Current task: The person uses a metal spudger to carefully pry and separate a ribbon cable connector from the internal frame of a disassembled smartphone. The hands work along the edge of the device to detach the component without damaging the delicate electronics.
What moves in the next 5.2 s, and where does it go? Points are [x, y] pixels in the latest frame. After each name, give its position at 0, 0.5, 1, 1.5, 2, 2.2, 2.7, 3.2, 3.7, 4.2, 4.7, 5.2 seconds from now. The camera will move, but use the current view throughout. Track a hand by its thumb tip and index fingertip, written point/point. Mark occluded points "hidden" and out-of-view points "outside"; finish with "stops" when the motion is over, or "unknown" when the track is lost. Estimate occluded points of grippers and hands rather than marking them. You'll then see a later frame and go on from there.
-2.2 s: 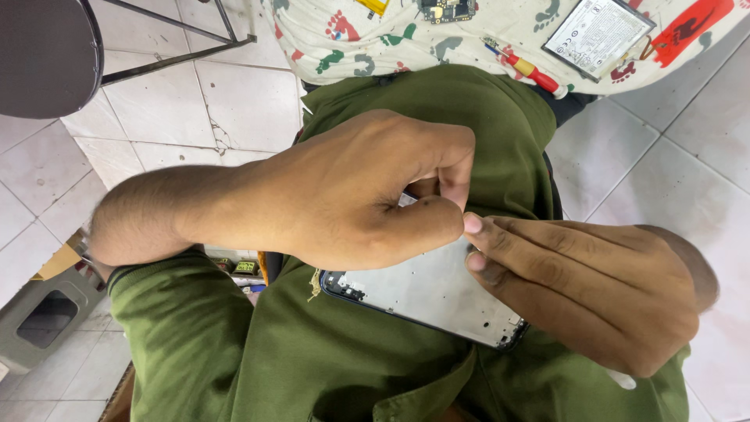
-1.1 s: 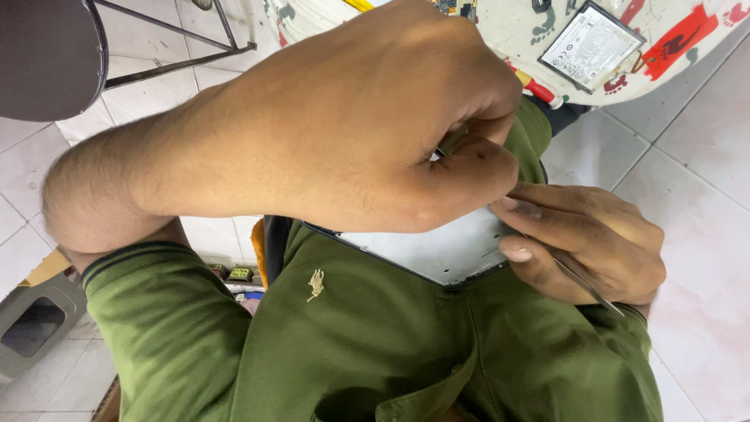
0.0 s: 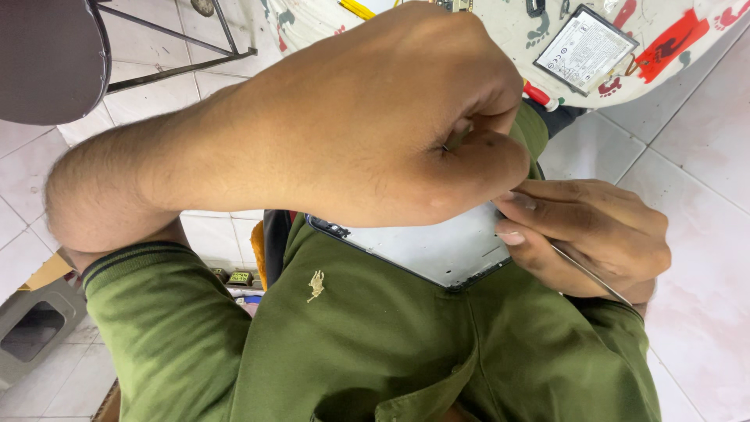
smartphone frame with silver plate: [416, 232] [424, 263] [471, 286] [440, 264] [424, 227] [424, 227] [423, 246] [426, 282] [471, 218] [476, 252] [478, 253] [468, 244]
thin metal spudger: [565, 256] [550, 288] [566, 280] [582, 273] [574, 256] [574, 256] [566, 261] [571, 300] [566, 294] [560, 288] [556, 288] [596, 275]
left hand: [483, 159]/[427, 160] [507, 189]/[452, 180] [517, 221]/[450, 197] [495, 186]/[444, 181] [498, 154]/[434, 168] [499, 157]/[429, 166] [514, 173]/[434, 169] [513, 218]/[446, 191] [525, 243]/[478, 193] [455, 234]/[483, 204] [467, 237]/[478, 207] [450, 239]/[477, 198]
right hand: [495, 222]/[512, 198] [490, 224]/[508, 208] [502, 230]/[510, 226] [503, 255]/[525, 215] [501, 232]/[518, 198] [506, 235]/[519, 201] [496, 238]/[512, 211] [510, 218]/[526, 209] [510, 220]/[524, 213] [492, 250]/[528, 222] [493, 243]/[522, 223] [546, 282]/[537, 217]

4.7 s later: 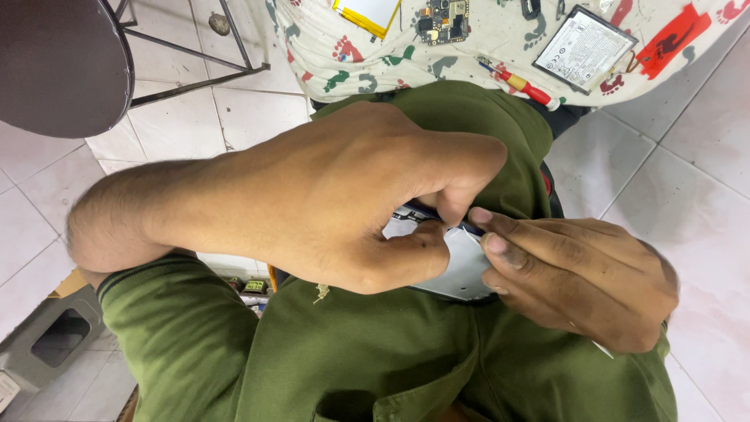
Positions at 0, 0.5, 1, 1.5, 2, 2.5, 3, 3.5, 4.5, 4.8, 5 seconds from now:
smartphone frame with silver plate: [452, 258] [441, 249] [438, 249] [443, 255] [447, 257] [436, 197] [427, 187] [426, 201] [442, 271] [467, 273] [467, 264]
thin metal spudger: [533, 291] [568, 277] [557, 267] [558, 272] [555, 266] [552, 227] [527, 234] [549, 234] [536, 297] [551, 304] [556, 288]
left hand: [435, 243]/[442, 214] [420, 246]/[442, 205] [413, 240]/[450, 188] [421, 243]/[455, 192] [428, 237]/[443, 196] [450, 176]/[443, 127] [442, 185]/[424, 134] [423, 177]/[453, 152] [446, 243]/[465, 230] [476, 246]/[488, 233] [484, 235]/[499, 224]
right hand: [476, 247]/[496, 228] [521, 285]/[511, 221] [513, 265]/[486, 215] [510, 252]/[482, 210] [506, 248]/[478, 208] [520, 183]/[503, 157] [495, 210]/[493, 171] [504, 193]/[527, 167] [497, 263]/[494, 240] [515, 275]/[515, 252] [508, 263]/[517, 242]

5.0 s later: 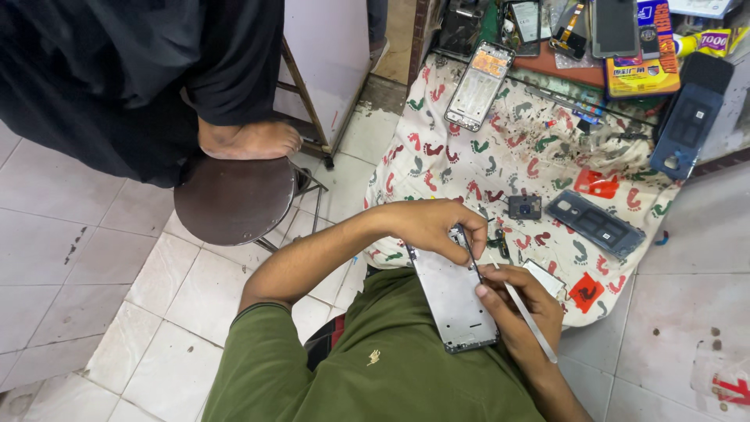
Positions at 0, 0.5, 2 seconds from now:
smartphone frame with silver plate: [451, 291] [461, 276] [474, 205]
thin metal spudger: [523, 311] [533, 289] [585, 209]
left hand: [463, 263]/[474, 256] [474, 244]/[484, 236] [501, 142]/[518, 139]
right hand: [484, 291]/[490, 274] [490, 270]/[501, 261] [525, 192]/[547, 181]

